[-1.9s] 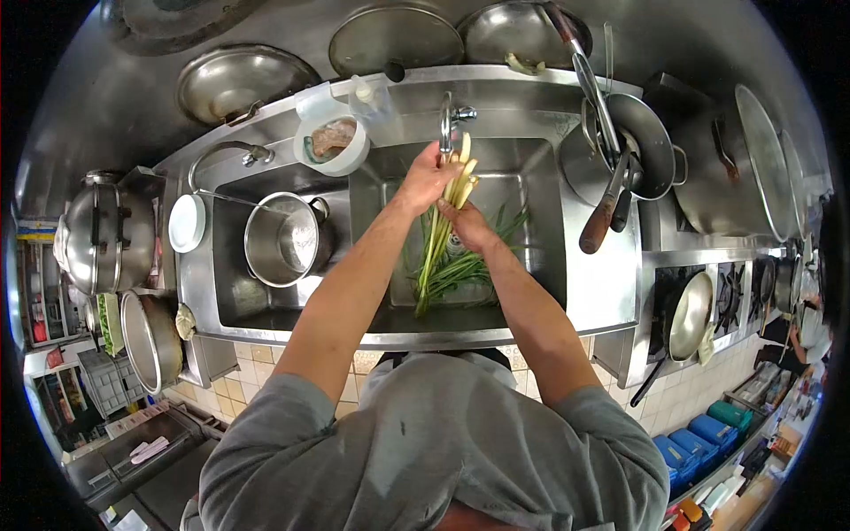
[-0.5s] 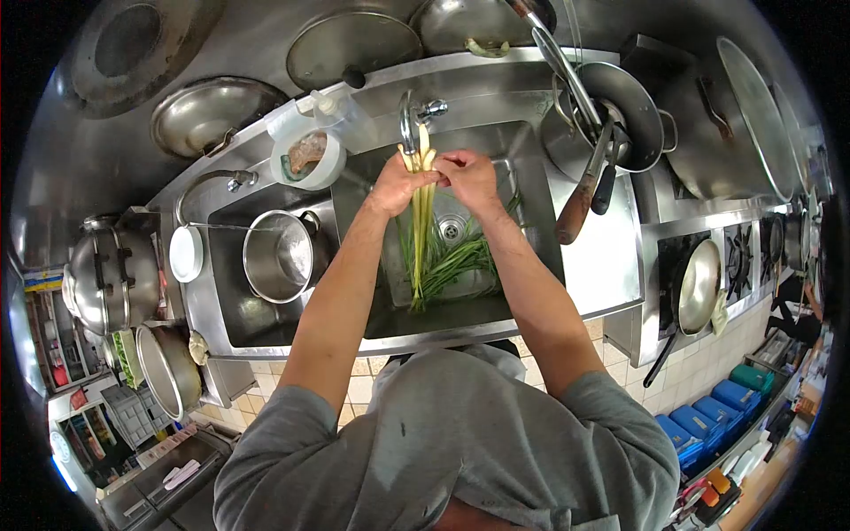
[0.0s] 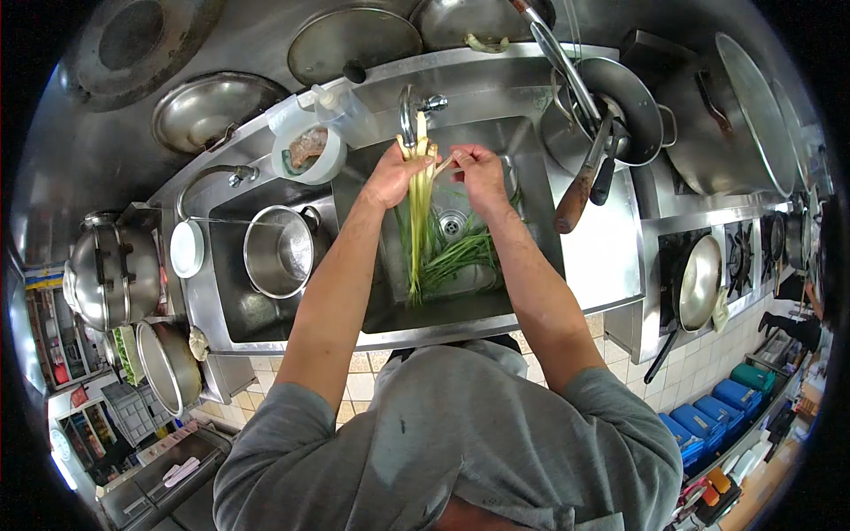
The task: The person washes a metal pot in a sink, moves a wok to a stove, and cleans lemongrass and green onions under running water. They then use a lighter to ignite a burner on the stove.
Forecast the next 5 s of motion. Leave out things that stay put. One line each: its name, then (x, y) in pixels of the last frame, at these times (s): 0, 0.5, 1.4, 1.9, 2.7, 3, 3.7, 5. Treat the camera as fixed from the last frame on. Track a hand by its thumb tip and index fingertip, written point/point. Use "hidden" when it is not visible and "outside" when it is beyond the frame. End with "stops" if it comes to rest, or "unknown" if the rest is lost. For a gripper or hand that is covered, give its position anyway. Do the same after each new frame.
lemongrass bunch: (420, 216) (425, 219) (410, 228) (404, 174) (419, 228) (434, 235) (416, 224) (400, 188)
left hand: (433, 157)/(431, 144) (445, 168)/(445, 157) (429, 168)/(433, 158) (413, 170)/(402, 163) (437, 132)/(436, 126) (434, 118)/(443, 133) (410, 156)/(412, 152) (377, 101)/(374, 91)
right hand: (456, 149)/(450, 145) (447, 154)/(443, 155) (436, 157)/(433, 161) (420, 163)/(425, 161) (403, 210)/(404, 207) (417, 211)/(415, 208) (401, 181)/(394, 187) (452, 217)/(447, 209)

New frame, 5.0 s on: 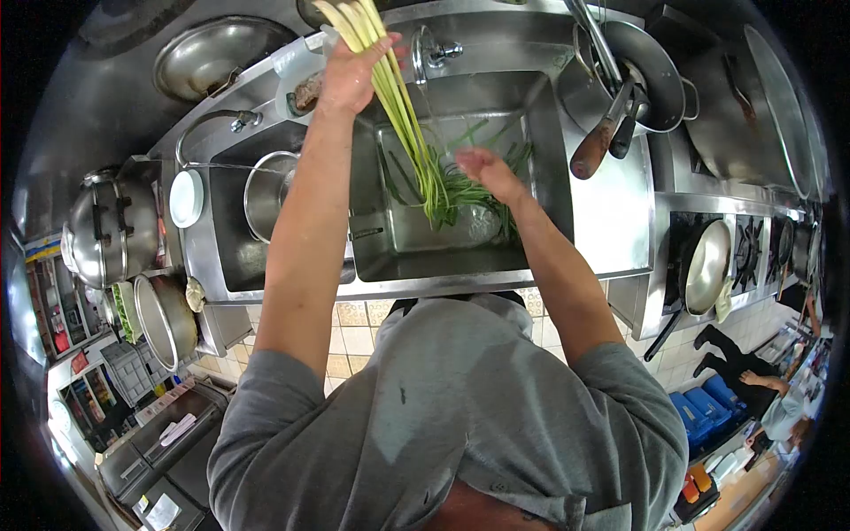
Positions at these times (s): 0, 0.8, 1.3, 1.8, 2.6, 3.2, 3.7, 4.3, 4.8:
lemongrass bunch: (408, 126) (425, 121) (430, 122) (419, 140) (408, 168) (417, 198) (408, 189) (408, 196) (413, 191)
yellowish lemongrass strip: hidden hidden hidden hidden (477, 103) (544, 217) (722, 274) (612, 204) (600, 192)
left hand: (389, 37)/(386, 28) (432, 152)/(433, 148) (426, 131)/(437, 122) (426, 127)/(430, 115) (422, 143)/(423, 153) (431, 187)/(426, 180) (426, 175)/(427, 171) (423, 179)/(425, 173) (424, 187)/(433, 184)
right hand: (460, 165)/(456, 157) (403, 90)/(399, 91) (412, 89)/(403, 89) (408, 111)/(420, 83) (499, 119)/(502, 113) (668, 278)/(664, 256) (717, 331)/(722, 317) (603, 229)/(624, 216) (423, 103)/(425, 97)

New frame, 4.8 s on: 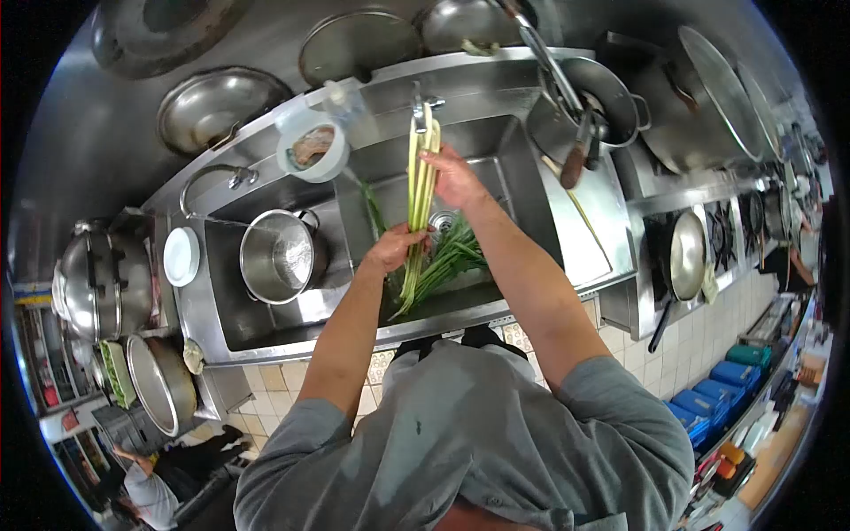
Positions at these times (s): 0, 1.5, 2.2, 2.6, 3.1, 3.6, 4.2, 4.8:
lemongrass bunch: (417, 232) (422, 221) (410, 230) (398, 220) (415, 222) (411, 225) (424, 231) (417, 223)
pale lemongrass strip: hidden hidden (421, 212) (439, 212) (518, 170) (576, 211) (572, 223) (572, 223)
left hand: (425, 229)/(432, 227) (453, 131)/(448, 119) (439, 121)/(433, 118) (426, 127)/(424, 123) (456, 155)/(452, 145) (446, 152)/(441, 122) (462, 127)/(453, 131) (430, 164)/(433, 157)
right hand: (423, 150)/(420, 146) (451, 143)/(450, 144) (422, 233)/(422, 235) (454, 233)/(454, 236) (580, 184)/(579, 183) (629, 242)/(630, 239) (412, 198)/(426, 180) (429, 179)/(425, 173)

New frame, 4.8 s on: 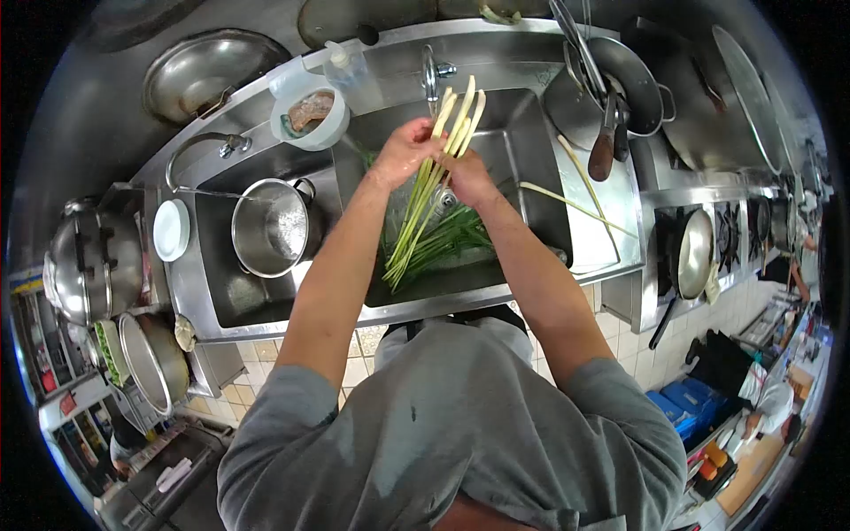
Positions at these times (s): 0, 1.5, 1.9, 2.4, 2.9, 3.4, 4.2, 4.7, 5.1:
lemongrass bunch: (421, 199) (425, 202) (420, 202) (430, 214) (453, 209) (468, 207) (440, 196) (453, 210) (480, 208)
thin lemongrass strip: hidden hidden hidden (425, 133) (450, 122) (503, 103) (485, 101) (472, 99) (523, 86)
left hand: (439, 136)/(443, 128) (417, 91)/(416, 88) (423, 106)/(421, 100) (405, 131)/(403, 125) (377, 143)/(379, 137) (392, 121)/(395, 119) (433, 100)/(441, 101) (411, 124)/(413, 120) (357, 145)/(359, 143)
right hand: (436, 152)/(432, 145) (434, 126)/(425, 133) (421, 150)/(420, 150) (443, 147)/(441, 144) (486, 136)/(486, 132) (505, 133)/(499, 128) (420, 156)/(429, 147) (469, 130)/(465, 128) (524, 116)/(520, 111)

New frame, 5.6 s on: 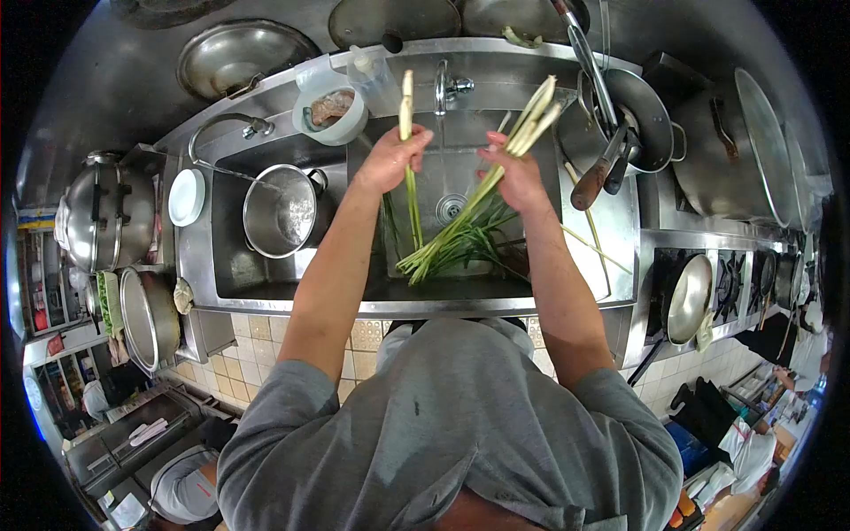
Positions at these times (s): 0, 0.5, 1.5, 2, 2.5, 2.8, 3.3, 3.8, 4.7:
lemongrass bunch: (462, 216) (425, 212) (386, 207) (406, 208) (397, 221) (394, 216) (415, 206) (422, 209) (480, 107)
thin lemongrass strip: (503, 123) (525, 136) (564, 161) hidden hidden hidden (494, 165) (494, 165) (490, 217)
left hand: (427, 132)/(426, 130) (460, 148)/(458, 137) (408, 140)/(402, 141) (462, 138)/(454, 137) (431, 158)/(428, 159) (426, 156)/(421, 156) (449, 115)/(448, 117) (445, 124)/(440, 123) unknown
right hand: (492, 146)/(487, 138) (431, 159)/(442, 138) (540, 194)/(548, 197) (479, 179)/(488, 164) (401, 112)/(410, 106) (405, 109)/(402, 107) (415, 177)/(413, 173) (415, 174)/(414, 176) (501, 233)/(499, 230)

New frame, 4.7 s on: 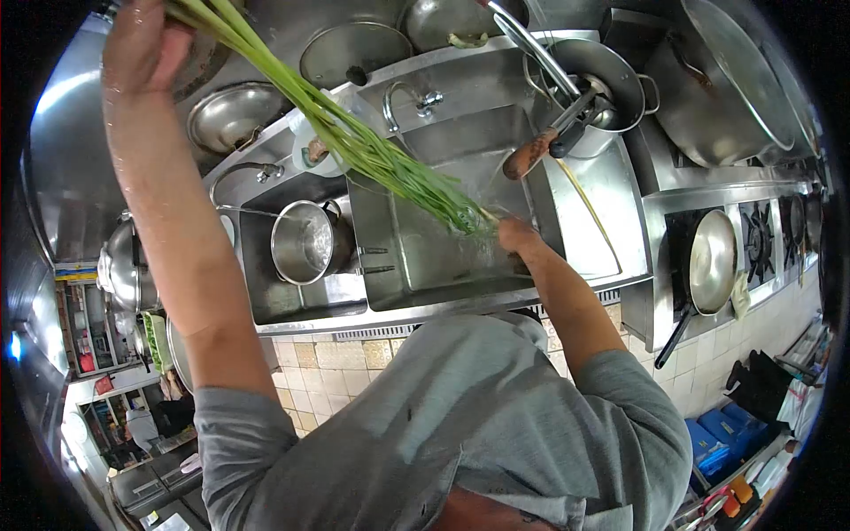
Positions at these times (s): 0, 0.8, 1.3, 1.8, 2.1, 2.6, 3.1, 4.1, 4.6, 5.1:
lemongrass bunch: (332, 122) (341, 140) (338, 148) (347, 144) (353, 140) (355, 146) (359, 157) (357, 182) (359, 188) (369, 192)
thin lemongrass strip: (489, 216) (497, 164) stops
right hand: (503, 230)/(502, 228) (404, 150)/(406, 146) (390, 150)/(389, 143) (401, 147)/(399, 145) (402, 151)/(401, 146) (406, 135)/(401, 136) (406, 126)/(404, 131) (345, 141)/(356, 123) (370, 141)/(379, 132) (377, 135)/(387, 143)

